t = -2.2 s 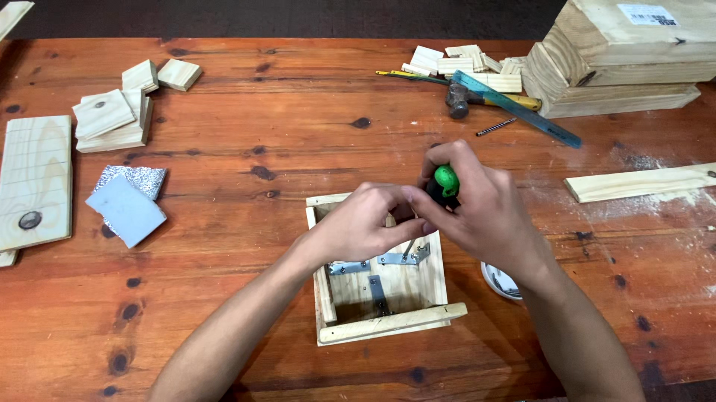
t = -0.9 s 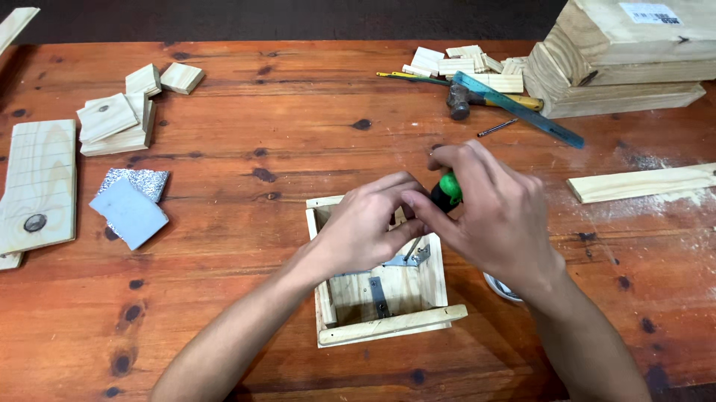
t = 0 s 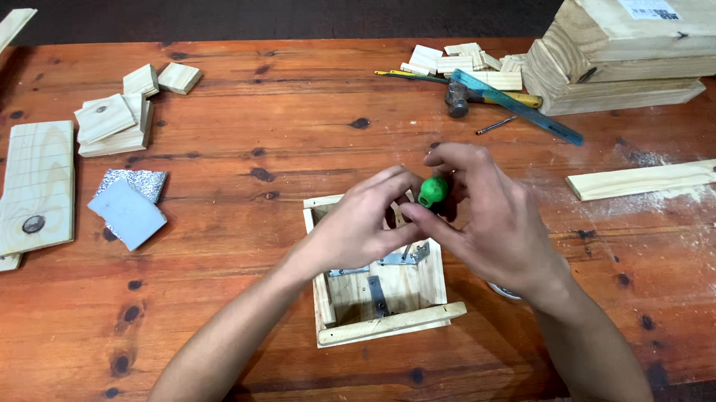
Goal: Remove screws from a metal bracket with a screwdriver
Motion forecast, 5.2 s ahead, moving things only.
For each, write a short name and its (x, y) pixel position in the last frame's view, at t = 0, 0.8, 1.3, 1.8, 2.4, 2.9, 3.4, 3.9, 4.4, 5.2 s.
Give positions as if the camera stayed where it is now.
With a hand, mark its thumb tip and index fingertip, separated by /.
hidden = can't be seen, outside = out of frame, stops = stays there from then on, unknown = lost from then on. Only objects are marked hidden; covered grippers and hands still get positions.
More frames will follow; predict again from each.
left hand: (425, 223)/(424, 199) (425, 227)/(408, 208) (427, 227)/(413, 222) (430, 221)/(396, 205) (430, 224)/(412, 211) (426, 222)/(427, 178) (439, 233)/(410, 210) (426, 227)/(420, 224) (423, 237)/(413, 217) (429, 224)/(406, 212)
right hand: (409, 212)/(439, 157) (407, 205)/(434, 173) (430, 209)/(424, 177) (411, 208)/(440, 179) (434, 205)/(419, 171) (425, 202)/(442, 153) (407, 230)/(425, 174) (421, 206)/(427, 178) (394, 218)/(400, 191) (393, 208)/(445, 163)

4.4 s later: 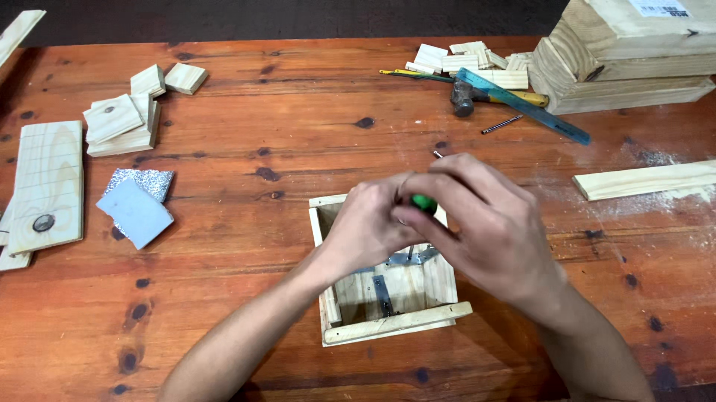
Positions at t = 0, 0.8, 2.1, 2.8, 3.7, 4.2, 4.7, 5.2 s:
green and black screwdriver: (421, 209) (434, 200) (438, 209) (435, 212) (448, 220) (466, 226) (525, 210) (485, 186)
short wooden panel with bracket: (444, 272) (444, 272) (444, 272) (444, 272) (441, 258) (434, 251) stops
left hand: (428, 234)/(418, 214) (434, 222)/(410, 209) (438, 226)/(427, 220) (425, 234)/(417, 224) (407, 264)/(400, 256) (392, 251)/(403, 262) (411, 250)/(393, 255) (410, 241)/(393, 244)
right hand: (399, 215)/(405, 188) (398, 205)/(451, 160) (449, 201)/(439, 175) (413, 224)/(424, 165) (449, 220)/(453, 178) (461, 228)/(478, 196) (527, 185)/(564, 167) (483, 164)/(503, 153)

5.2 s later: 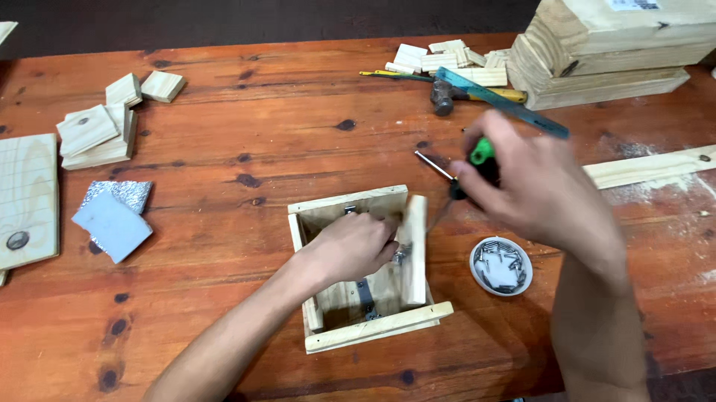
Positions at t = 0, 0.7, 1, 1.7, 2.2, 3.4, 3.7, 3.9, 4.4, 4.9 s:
green and black screwdriver: (461, 185) (450, 209) (516, 215) (598, 208) (475, 211) (354, 225) (339, 217) (338, 218) (317, 238) (313, 235)
short wooden panel with bracket: (414, 250) (396, 254) (412, 262) (380, 274) (357, 282) stops
left hand: (393, 242)/(376, 246) (400, 246)/(386, 244) (431, 251)/(419, 251) (481, 257)/(487, 255) (344, 243)/(344, 238) (304, 258)/(313, 241) (321, 240)/(319, 213) (336, 241)/(330, 224) (320, 254)/(316, 247) (324, 250)/(299, 242)
right hand: (458, 163)/(478, 152) (445, 194)/(458, 177) (524, 196)/(535, 177) (632, 155)/(619, 154) (523, 169)/(529, 158) (353, 212)/(355, 192) (339, 202)/(340, 180) (328, 219)/(328, 196) (290, 232)/(311, 206) (300, 238)/(283, 201)

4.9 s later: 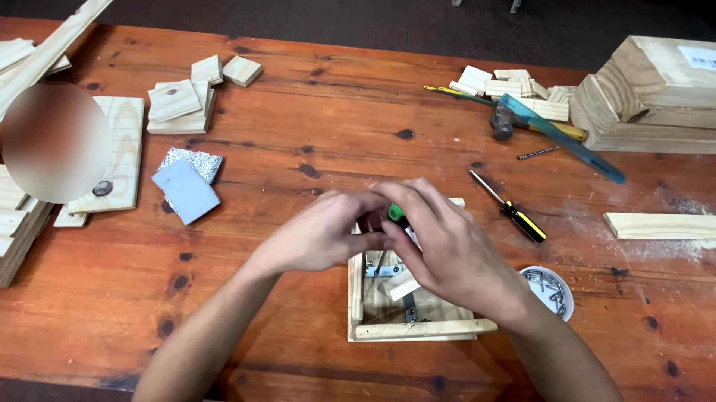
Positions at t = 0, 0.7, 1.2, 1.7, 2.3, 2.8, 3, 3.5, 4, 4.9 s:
green and black screwdriver: (392, 224) (405, 215) (402, 220) (388, 214) (391, 219) (391, 218) (392, 222) (407, 230) (397, 220) (384, 224)
left hand: (394, 241)/(371, 230) (397, 234)/(386, 225) (403, 238)/(379, 222) (397, 236)/(378, 221) (401, 239)/(393, 218) (394, 236)/(399, 207) (394, 236)/(386, 234) (400, 240)/(395, 228) (403, 240)/(386, 219) (386, 238)/(368, 232)
right hand: (387, 225)/(378, 189) (415, 208)/(406, 179) (386, 213)/(419, 193) (380, 216)/(400, 203) (411, 217)/(397, 182) (400, 216)/(418, 191) (407, 218)/(408, 191) (412, 230)/(413, 196) (401, 219)/(416, 189) (368, 238)/(382, 206)

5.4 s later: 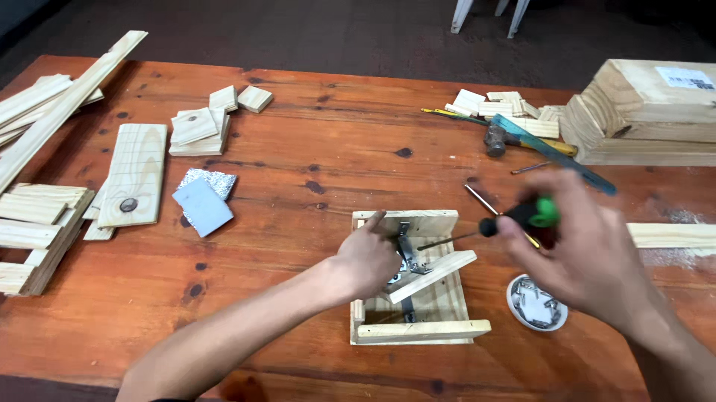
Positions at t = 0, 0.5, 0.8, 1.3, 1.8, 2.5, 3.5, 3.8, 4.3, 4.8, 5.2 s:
green and black screwdriver: (491, 227) (519, 284) (481, 287) (455, 303) (441, 278) stops
short wooden panel with bracket: (431, 275) (431, 275) (431, 275) (431, 275) (431, 275) (431, 275) (431, 275) (431, 275) (436, 238) (457, 192) (447, 191)
long wooden panel with bracket: (405, 222) (405, 222) (405, 222) (405, 222) (405, 222) (405, 222) (391, 202) (393, 202) (371, 194) stops
left hand: (384, 290)/(375, 280) (381, 271)/(378, 275) (382, 277)/(376, 271) (417, 263)/(399, 258) (479, 290)/(474, 280) (401, 210)/(401, 202) (389, 199)/(392, 187) (388, 202)/(388, 194) (396, 178)/(398, 176) (432, 225)/(430, 198) (412, 224)/(416, 202)
right hand: (496, 234)/(517, 204) (552, 281)/(564, 263) (512, 285)/(512, 268) (473, 307)/(467, 294) (489, 287)/(489, 283) (482, 251)/(484, 229) (425, 197)/(421, 186) (431, 206)/(433, 191) (454, 273)/(436, 263) (473, 223)/(459, 209) (447, 229)/(446, 199)

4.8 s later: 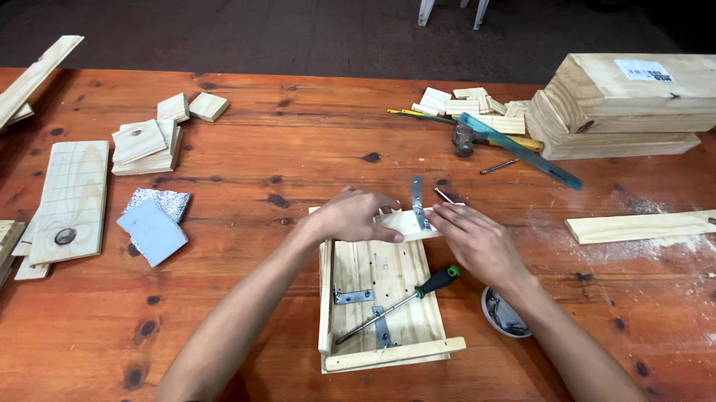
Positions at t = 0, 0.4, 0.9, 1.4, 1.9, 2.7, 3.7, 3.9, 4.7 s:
green and black screwdriver: (413, 295) (413, 295) (413, 295) (413, 295) (412, 296) (380, 246) (365, 268) (363, 267) (363, 273)
short wooden panel with bracket: (414, 224) (405, 217) (397, 216) (374, 222) stops
left hand: (401, 239)/(398, 208) (382, 236)/(385, 212) (377, 227)/(375, 204) (340, 234)/(336, 213) (332, 267)/(340, 238) (391, 267)/(385, 248) (374, 273)/(364, 267) (374, 268)/(356, 261) (377, 288)/(351, 273)
right hand: (444, 232)/(428, 219) (418, 238)/(415, 207) (408, 233)/(404, 199) (403, 252)/(397, 227) (443, 296)/(440, 271) (376, 239)/(391, 229) (365, 261)/(375, 255) (362, 261)/(351, 247) (376, 287)/(353, 266)

